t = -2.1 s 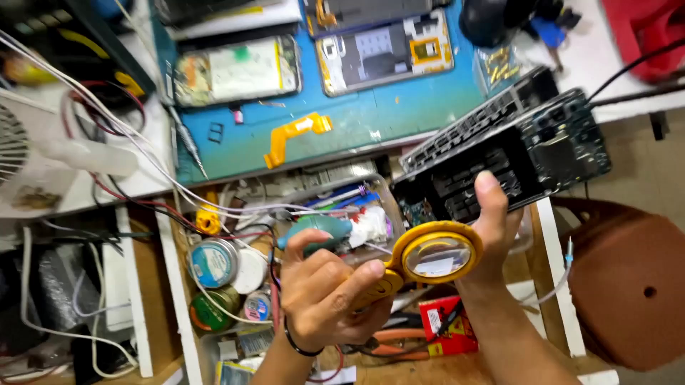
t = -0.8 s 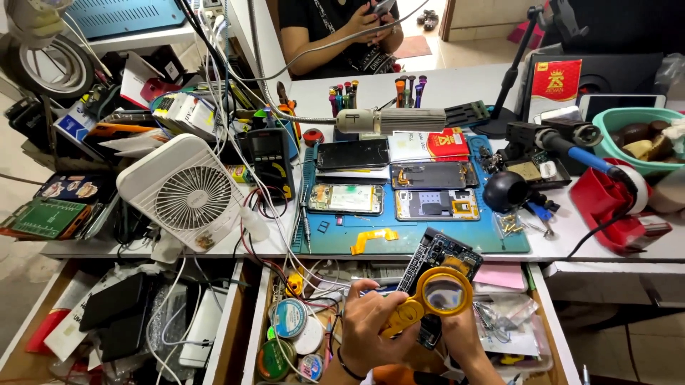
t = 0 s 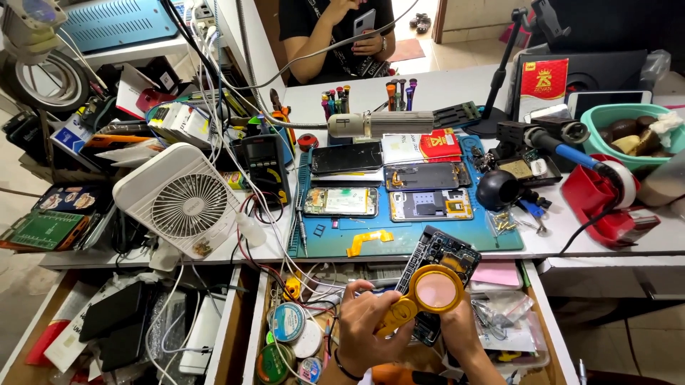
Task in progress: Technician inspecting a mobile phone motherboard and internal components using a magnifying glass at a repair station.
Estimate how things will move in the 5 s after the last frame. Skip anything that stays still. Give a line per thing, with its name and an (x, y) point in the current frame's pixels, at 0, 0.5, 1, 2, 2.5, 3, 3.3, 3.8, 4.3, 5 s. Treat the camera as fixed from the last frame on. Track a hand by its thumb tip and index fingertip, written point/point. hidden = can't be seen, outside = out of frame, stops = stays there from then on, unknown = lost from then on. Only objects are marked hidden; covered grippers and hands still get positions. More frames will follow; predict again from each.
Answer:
opened phone with exposed motherboard: (433, 283) (433, 283) (432, 283) (433, 284) (434, 284) (436, 284) (433, 288) (412, 296) stops
right hand: (430, 295)/(418, 284) (430, 296)/(419, 284) (429, 297)/(417, 284) (430, 294)/(417, 284) (431, 294)/(419, 284) (430, 286)/(420, 277) (421, 298)/(410, 292) (414, 316)/(407, 306) stops

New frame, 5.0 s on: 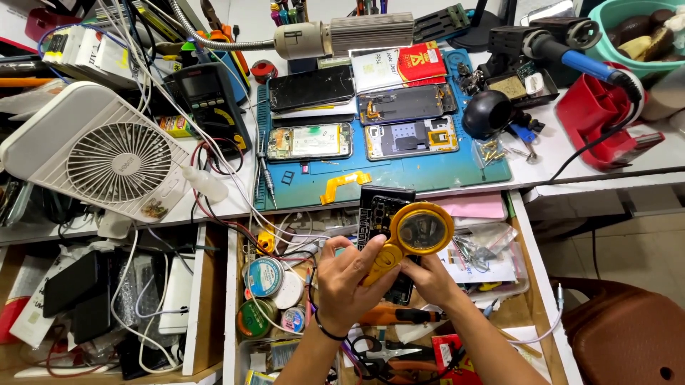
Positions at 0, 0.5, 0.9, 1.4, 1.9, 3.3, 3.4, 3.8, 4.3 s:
yellow magnifying glass: (408, 240) (403, 235) (402, 234) (409, 238) (402, 232) (329, 239) (329, 238) (331, 234) (359, 222)
opened phone with exposed motherboard: (390, 242) (390, 242) (393, 241) (392, 241) (397, 238) (431, 212) (432, 212) (439, 212) (439, 209)
left hand: (397, 263)/(379, 237) (393, 261)/(376, 235) (392, 259)/(372, 234) (396, 260)/(379, 235) (393, 256)/(375, 232) (339, 270)/(350, 259) (341, 270)/(350, 259) (343, 267)/(347, 240) (358, 254)/(344, 223)
right hand: (395, 260)/(383, 248) (392, 256)/(378, 243) (394, 253)/(381, 242) (396, 254)/(381, 245) (397, 247)/(386, 239) (433, 230)/(426, 214) (431, 233)/(433, 211) (432, 216)/(449, 258) (433, 216)/(450, 258)

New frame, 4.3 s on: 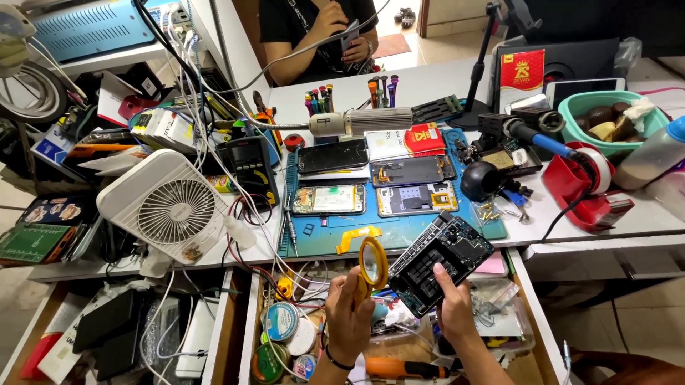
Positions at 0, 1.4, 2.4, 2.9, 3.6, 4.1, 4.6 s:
yellow magnifying glass: (369, 269) (374, 262) (345, 247) (345, 248) (345, 247) (349, 251) (342, 250)
left hand: (368, 298)/(356, 269) (373, 290)/(364, 264) (338, 281)/(352, 259) (339, 281)/(353, 260) (338, 281)/(353, 259) (341, 285)/(350, 262) (336, 282)/(349, 261)
right hand: (436, 270)/(453, 309) (444, 267)/(459, 305) (435, 273)/(451, 310) (434, 273)/(451, 311) (436, 274)/(445, 311) (435, 289)/(431, 269) (429, 275)/(444, 314)

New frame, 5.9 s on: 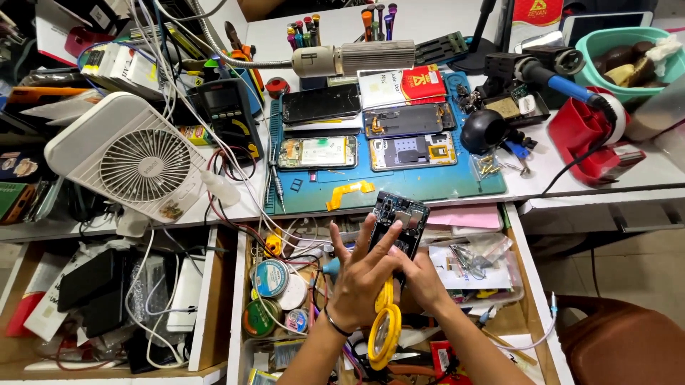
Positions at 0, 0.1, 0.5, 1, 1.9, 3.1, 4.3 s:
yellow magnifying glass: (384, 324) (380, 319) (346, 326) (422, 359) (401, 327) (385, 314) (383, 331)
opened phone with exposed motherboard: (396, 235) (391, 237) (381, 245) (386, 240) (391, 235) (383, 238) (383, 241)
left hand: (393, 269)/(403, 269) (397, 267)/(402, 270) (389, 274)/(390, 273) (417, 316)/(406, 308) (420, 297)/(398, 272) (396, 269)/(388, 269) (405, 294)/(403, 274)
right hand: (390, 249)/(393, 274) (391, 253)/(391, 269) (377, 258)/(370, 248) (380, 252)/(401, 282) (391, 261)/(379, 258) (382, 261)/(372, 273) (383, 264)/(389, 278)

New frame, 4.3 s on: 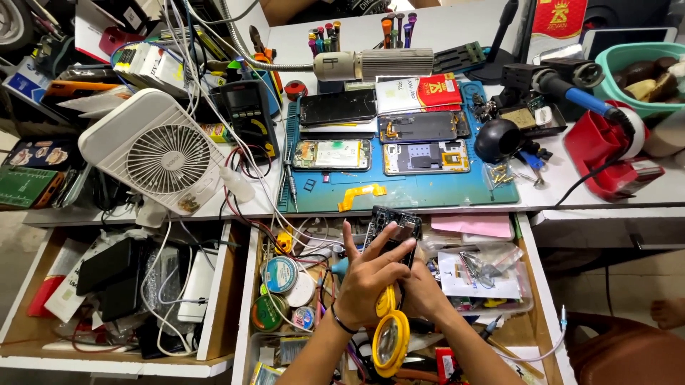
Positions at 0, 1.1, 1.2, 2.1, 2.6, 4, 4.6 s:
yellow magnifying glass: (390, 334) (355, 233) (355, 237) (337, 211) (412, 232) (398, 225) (422, 244)
opened phone with exposed motherboard: (392, 246) (424, 237) (429, 236) (432, 235) (425, 241) (423, 246) (419, 241)
left hand: (413, 298)/(412, 278) (373, 245)/(364, 235) (374, 247)/(366, 233) (352, 244)/(331, 221) (398, 262)/(382, 231) (391, 258)/(373, 230) (410, 276)/(399, 241)
right hand: (392, 269)/(397, 282) (413, 233)/(408, 245) (420, 234)/(414, 244) (422, 235)/(417, 241) (402, 246)/(407, 250) (394, 245)/(394, 245) (408, 258)/(419, 232)

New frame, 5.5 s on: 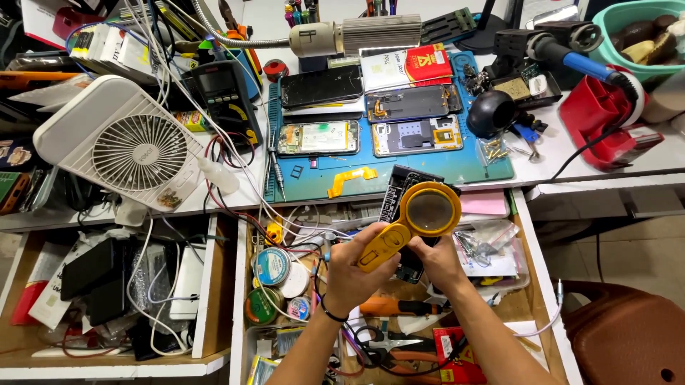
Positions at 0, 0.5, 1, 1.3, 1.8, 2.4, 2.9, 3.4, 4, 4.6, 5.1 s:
yellow magnifying glass: (412, 224) (325, 195) (417, 222) (424, 226) (424, 226) (418, 227) (415, 225) (413, 220) (412, 220) (476, 279) (425, 233)
left hand: (399, 257)/(385, 224) (339, 233)/(338, 208) (406, 255)/(390, 221) (409, 257)/(398, 225) (408, 259)/(398, 227) (406, 259)/(391, 228) (405, 257)/(388, 226) (402, 251)/(386, 222) (403, 251)/(387, 222) (450, 295)/(442, 272) (410, 259)/(400, 233)
right hand: (399, 234)/(405, 215) (402, 227)/(403, 224) (406, 231)/(409, 212) (399, 237)/(403, 224) (400, 239)/(404, 221) (406, 233)/(409, 211) (408, 238)/(410, 214) (400, 231)/(400, 218) (401, 228)/(406, 222) (408, 224)/(411, 212) (399, 239)/(409, 247)

